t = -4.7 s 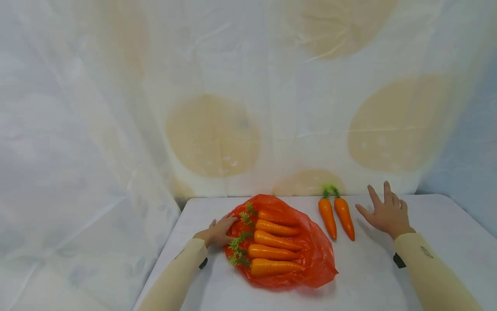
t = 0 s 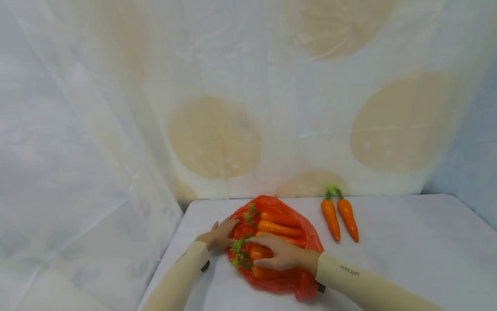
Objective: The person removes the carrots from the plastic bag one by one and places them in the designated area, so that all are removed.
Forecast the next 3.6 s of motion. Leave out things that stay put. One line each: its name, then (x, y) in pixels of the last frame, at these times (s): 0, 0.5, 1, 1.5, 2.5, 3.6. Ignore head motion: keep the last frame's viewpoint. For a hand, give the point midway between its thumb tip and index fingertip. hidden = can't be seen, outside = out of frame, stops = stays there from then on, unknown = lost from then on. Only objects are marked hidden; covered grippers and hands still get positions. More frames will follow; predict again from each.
orange carrot with green top: (271, 255) (271, 256) (270, 256) (270, 256) (267, 244) (271, 212)
right hand: (251, 251) (254, 254) (257, 256) (258, 258) (252, 241) (260, 206)

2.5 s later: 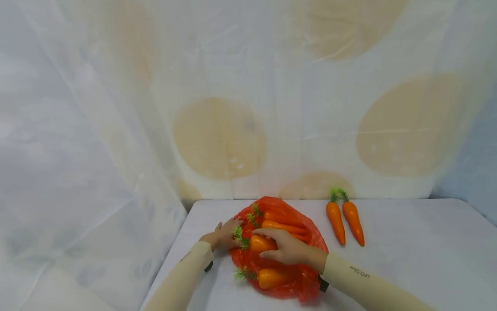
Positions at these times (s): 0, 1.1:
orange carrot with green top: (271, 246) (276, 214)
right hand: (256, 243) (264, 208)

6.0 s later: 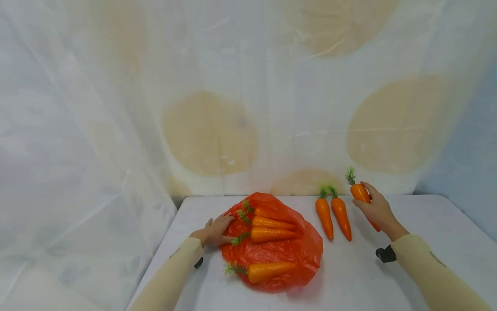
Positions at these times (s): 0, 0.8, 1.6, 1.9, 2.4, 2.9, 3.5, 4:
orange carrot with green top: (365, 204) (365, 217) stops
right hand: (359, 190) (359, 204) (359, 206) (360, 205) (379, 197) (384, 197) (376, 194) (344, 191)

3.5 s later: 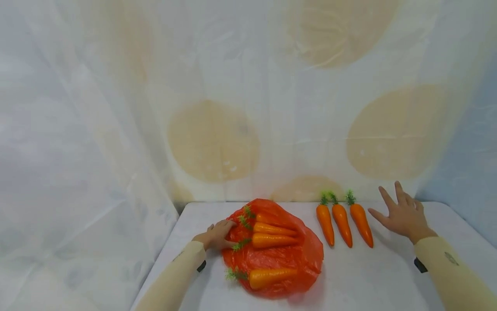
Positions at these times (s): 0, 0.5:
right hand: (376, 200) (345, 197)

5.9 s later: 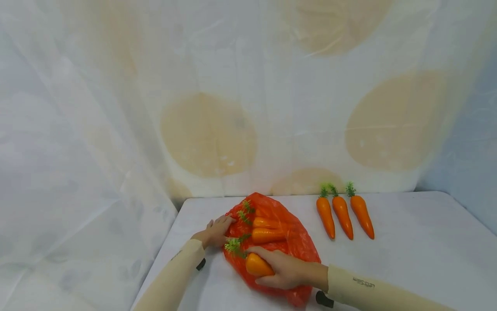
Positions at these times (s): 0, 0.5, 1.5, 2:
orange carrot with green top: (267, 269) (268, 248) (294, 212) (312, 202)
right hand: (252, 266) (252, 241) (281, 204) (301, 191)

